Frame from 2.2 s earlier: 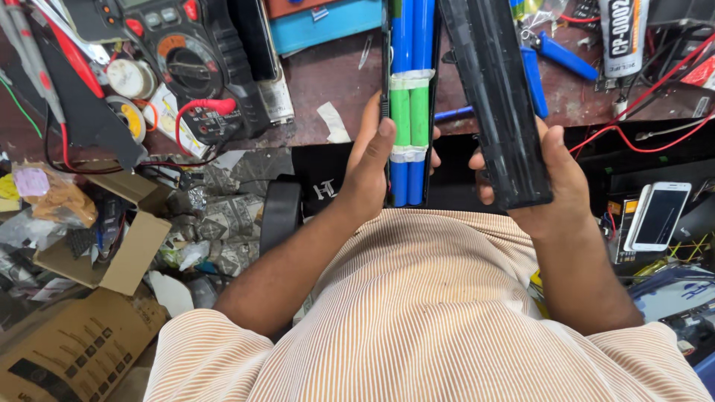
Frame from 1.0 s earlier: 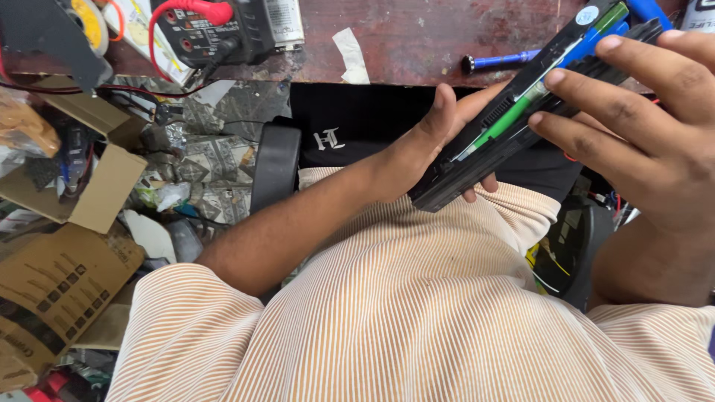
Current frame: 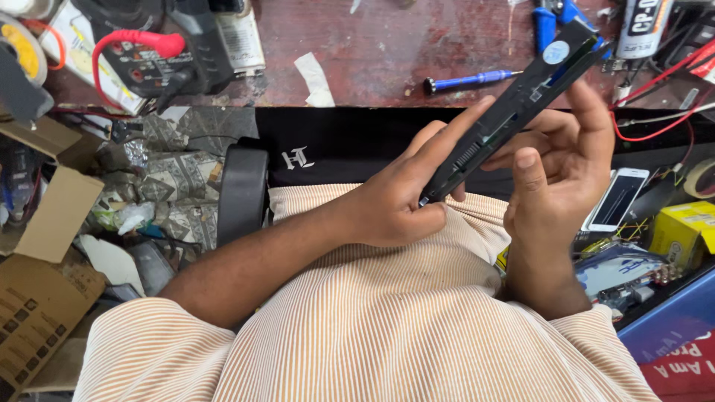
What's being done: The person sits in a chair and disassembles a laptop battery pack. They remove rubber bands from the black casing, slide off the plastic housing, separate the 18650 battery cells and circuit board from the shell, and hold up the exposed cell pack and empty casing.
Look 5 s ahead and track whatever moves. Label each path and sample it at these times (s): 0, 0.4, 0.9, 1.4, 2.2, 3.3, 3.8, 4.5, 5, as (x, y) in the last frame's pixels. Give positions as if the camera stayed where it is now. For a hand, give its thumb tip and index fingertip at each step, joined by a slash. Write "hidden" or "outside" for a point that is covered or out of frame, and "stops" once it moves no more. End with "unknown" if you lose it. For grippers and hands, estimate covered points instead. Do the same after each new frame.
battery pack with blue and green cells: (509, 109) (512, 122) (515, 128) (517, 129) (516, 127) (530, 128) (542, 135) stops
black plastic battery cover: (521, 121) (522, 130) (525, 135) (527, 136) (525, 138) (540, 144) (552, 161) (550, 163) (556, 170)
left hand: (435, 209)/(479, 104) (444, 214)/(484, 116) (450, 223)/(482, 116) (447, 226)/(481, 120) (441, 218)/(480, 124) (459, 230)/(483, 140) (457, 230)/(496, 152) (449, 219)/(489, 149) (457, 226)/(488, 157)
right hand: (521, 150)/(571, 89) (508, 146)/(602, 80) (512, 146)/(607, 76) (506, 145)/(606, 75) (505, 153)/(599, 89) (521, 160)/(593, 91) (540, 185)/(593, 102) (531, 192)/(586, 116) (549, 197)/(581, 127)

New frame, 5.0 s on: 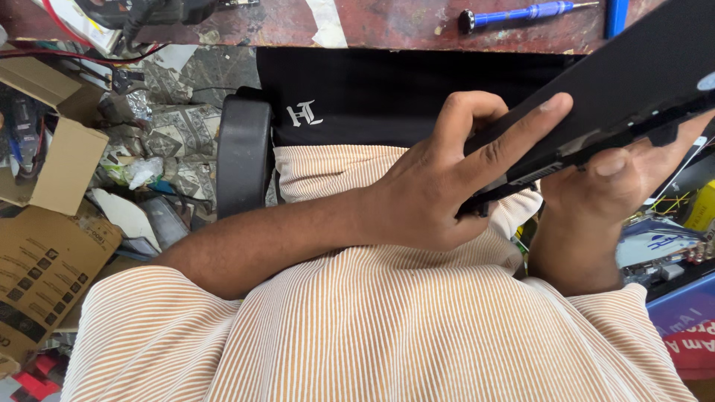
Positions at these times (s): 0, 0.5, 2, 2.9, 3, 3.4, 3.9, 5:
battery pack with blue and green cells: (612, 87) (527, 84) (521, 55) (491, 71) (490, 73) (480, 90) (472, 95) (476, 109)
black plastic battery cover: (620, 134) (632, 119) (580, 114) (597, 107) (599, 108) (594, 132) (581, 125) (573, 124)
left hand: (485, 197)/(542, 115) (508, 234)/(486, 51) (498, 184)/(483, 28) (417, 76)/(474, 65) (425, 81)/(471, 75) (442, 112)/(475, 83) (449, 113)/(467, 67) (420, 97)/(492, 127)
right hand: (603, 167)/(655, 79) (714, 85)/(631, 70) (655, 100)/(556, 62) (663, 110)/(584, 54) (668, 110)/(597, 50) (637, 165)/(556, 108) (613, 160)/(575, 84) (641, 113)/(540, 92)

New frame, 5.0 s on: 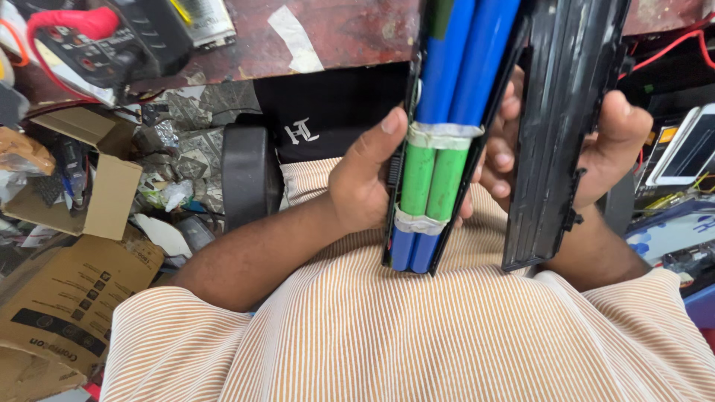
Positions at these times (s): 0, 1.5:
battery pack with blue and green cells: (449, 117) (439, 104)
black plastic battery cover: (561, 117) (544, 127)
left hand: (389, 113)/(472, 131) (392, 101)/(461, 121)

